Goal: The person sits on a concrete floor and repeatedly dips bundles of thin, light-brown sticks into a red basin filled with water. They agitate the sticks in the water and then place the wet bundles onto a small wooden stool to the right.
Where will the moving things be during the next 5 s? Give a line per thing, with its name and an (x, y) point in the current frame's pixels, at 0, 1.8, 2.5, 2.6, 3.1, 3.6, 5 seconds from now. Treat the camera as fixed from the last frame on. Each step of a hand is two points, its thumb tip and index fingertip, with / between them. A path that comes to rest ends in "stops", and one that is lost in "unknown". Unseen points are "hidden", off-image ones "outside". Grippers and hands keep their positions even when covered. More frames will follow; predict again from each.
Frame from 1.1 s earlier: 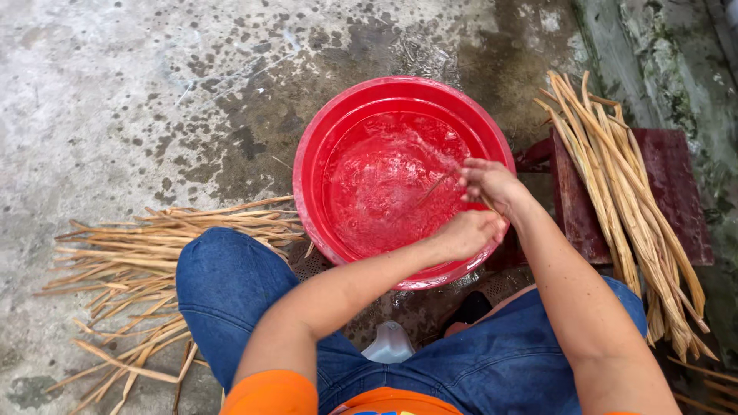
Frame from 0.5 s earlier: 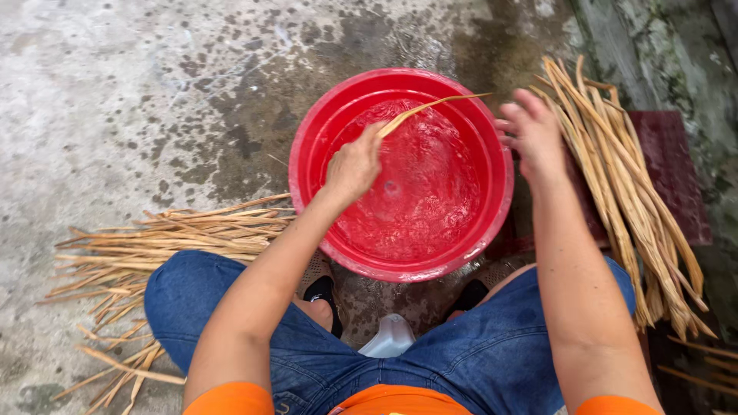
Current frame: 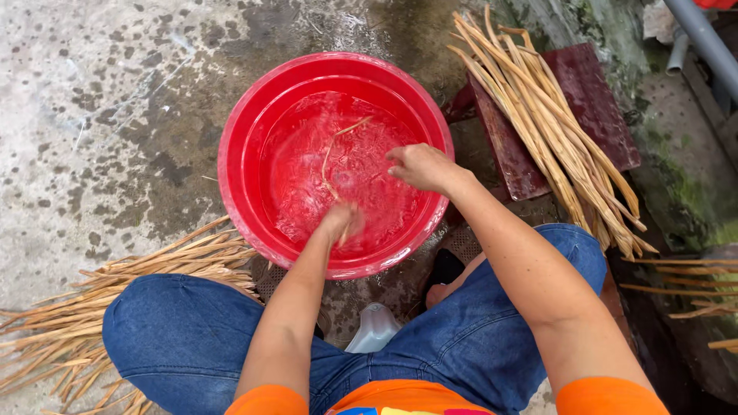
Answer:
thin light-brown stick: (326, 171) (538, 99) hidden hidden hidden hidden hidden
left hand: (364, 209)/(363, 210) (156, 297)/(132, 295) (214, 275)/(188, 246) (213, 263)/(196, 231) (224, 247)/(223, 220) (218, 267)/(211, 253) (291, 171)/(277, 121)
right hand: (387, 171)/(387, 155) (586, 124)/(589, 105) (549, 111)/(547, 95) (544, 120)/(539, 103) (522, 156)/(515, 137) (486, 145)/(479, 125) (453, 158)/(446, 137)

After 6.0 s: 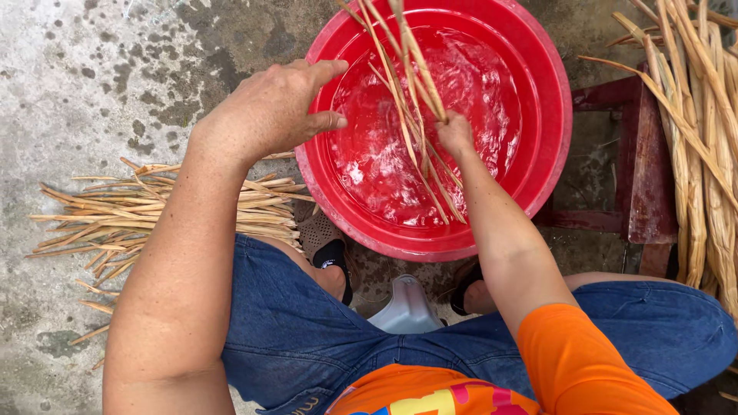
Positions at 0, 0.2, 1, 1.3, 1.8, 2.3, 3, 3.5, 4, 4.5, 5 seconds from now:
bundle of light-brown sticks: (420, 104) (419, 96) (397, 126) (400, 121) (432, 120) (434, 93) (415, 84) (389, 95) (555, 88) (534, 96) (599, 136)
left hand: (342, 127)/(337, 61) (346, 125)/(342, 59) (359, 112)/(353, 53) (357, 115)/(351, 57) (357, 122)/(355, 71) (415, 115)/(391, 109) outside outside (521, 85)/(496, 66) (512, 105)/(509, 115) (485, 164)/(481, 167)
right hand: (434, 121)/(434, 117) (424, 123)/(425, 119) (390, 191)/(391, 183) (415, 168)/(414, 168) (423, 178)/(425, 176) (433, 137)/(430, 147) (436, 177)/(440, 168) (475, 183)/(465, 177) (515, 97)/(501, 90) (521, 72)/(498, 64) (729, 20)/(711, 16)

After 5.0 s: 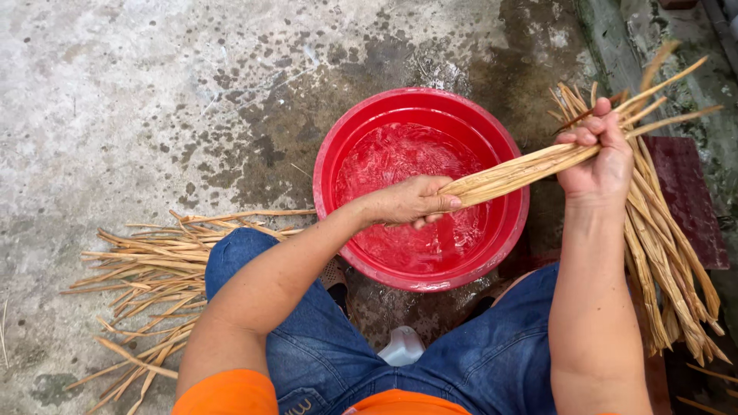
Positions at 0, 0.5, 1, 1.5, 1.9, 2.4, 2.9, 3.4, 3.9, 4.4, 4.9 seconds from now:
bundle of light-brown sticks: (530, 167) (494, 118) (504, 173) (490, 113) (457, 162) (537, 174) (416, 119) (491, 172) (514, 172) (521, 171) (515, 165)
left hand: (461, 201)/(460, 209) (413, 165)/(419, 165) (477, 215)/(469, 218) (382, 158)/(392, 155) (457, 187)/(459, 190) (424, 209)/(432, 209) (412, 149)/(417, 153) (471, 210)/(459, 228) (470, 222)/(453, 230) (468, 224)/(456, 228) (375, 172)/(384, 175)
right hand: (619, 111)/(604, 107) (672, 117)/(626, 117) (526, 127)/(518, 124) (715, 131)/(670, 124) (443, 160)/(434, 156) (653, 129)/(649, 126) (510, 144)/(506, 136) (498, 144)/(488, 140) (535, 135)/(525, 132) (551, 132)/(538, 133) (674, 144)/(660, 141)

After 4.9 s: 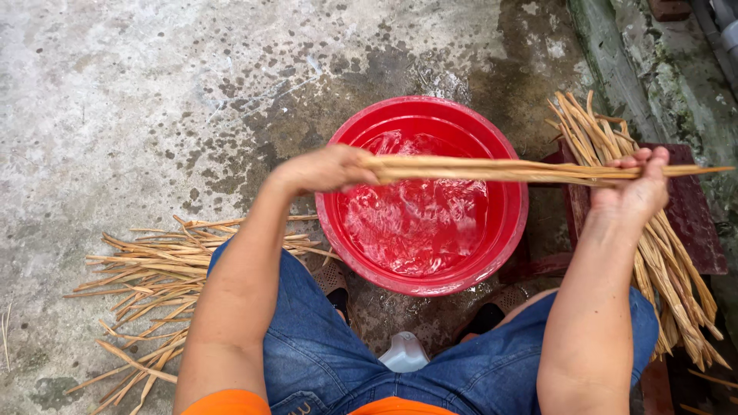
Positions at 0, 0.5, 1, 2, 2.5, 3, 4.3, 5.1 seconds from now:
bundle of light-brown sticks: (513, 171) (446, 158) (492, 187) (471, 186) (438, 171) (445, 182) (453, 171) (461, 202)
left hand: (375, 177)/(384, 181) (439, 182)/(439, 193) (463, 229)/(455, 237) (455, 237)/(451, 244) (442, 207)/(441, 211) (440, 212)/(444, 206) (433, 212)/(437, 211) (406, 230)/(404, 231)
right hand: (670, 151)/(656, 148) (445, 166)/(431, 168) (514, 153)/(501, 150) (480, 164)/(475, 160) (436, 175)/(420, 174) (454, 165)/(436, 170) (501, 157)/(468, 158) (533, 170)/(522, 167)

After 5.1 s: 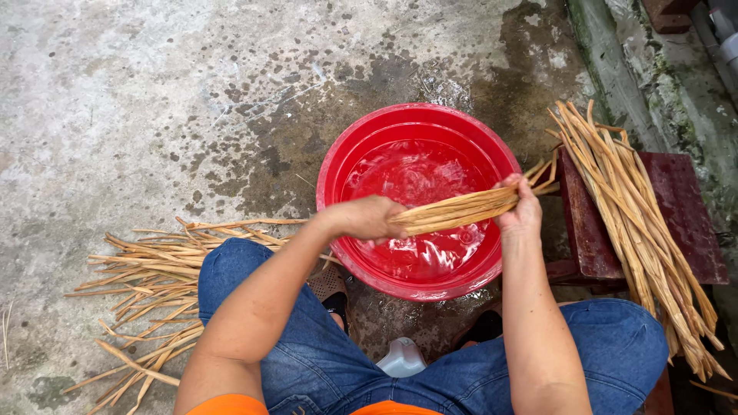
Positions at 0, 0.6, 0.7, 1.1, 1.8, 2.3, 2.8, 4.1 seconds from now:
bundle of light-brown sticks: (461, 209) (413, 154) (402, 125) (425, 189) (464, 209) (445, 204) (404, 164) (462, 222)
left hand: (406, 236)/(404, 237) (349, 163)/(354, 170) (346, 149)/(349, 160) (419, 211)/(419, 223) (441, 239)/(427, 248) (401, 217)/(395, 225) (340, 160)/(349, 166) (445, 257)/(434, 257)
right hand: (534, 178)/(523, 175) (554, 190)/(533, 184) (546, 186)/(515, 183) (437, 181)/(420, 175) (494, 174)/(484, 170) (514, 179)/(506, 178) (538, 191)/(519, 183) (484, 185)/(474, 181)

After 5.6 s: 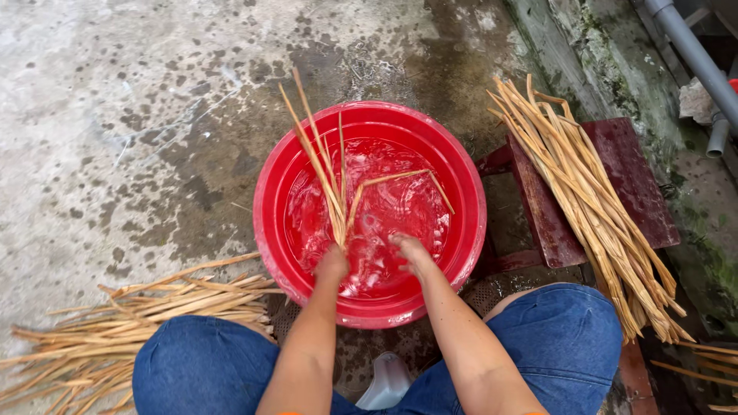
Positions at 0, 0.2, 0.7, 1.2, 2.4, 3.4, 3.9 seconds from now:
bundle of light-brown sticks: (337, 202) (356, 217) (335, 203) (393, 201) (574, 189) hidden hidden
left hand: (342, 253)/(337, 246) (352, 254)/(345, 252) (365, 254)/(361, 260) (421, 241)/(420, 239) (377, 106)/(368, 86) (198, 320)/(164, 309) (233, 287)/(240, 258)
right hand: (383, 231)/(392, 226) (391, 227)/(408, 224) (369, 238)/(374, 242) (405, 213)/(411, 217) (602, 241)/(621, 223) (561, 158)/(561, 143) (563, 178)/(566, 164)

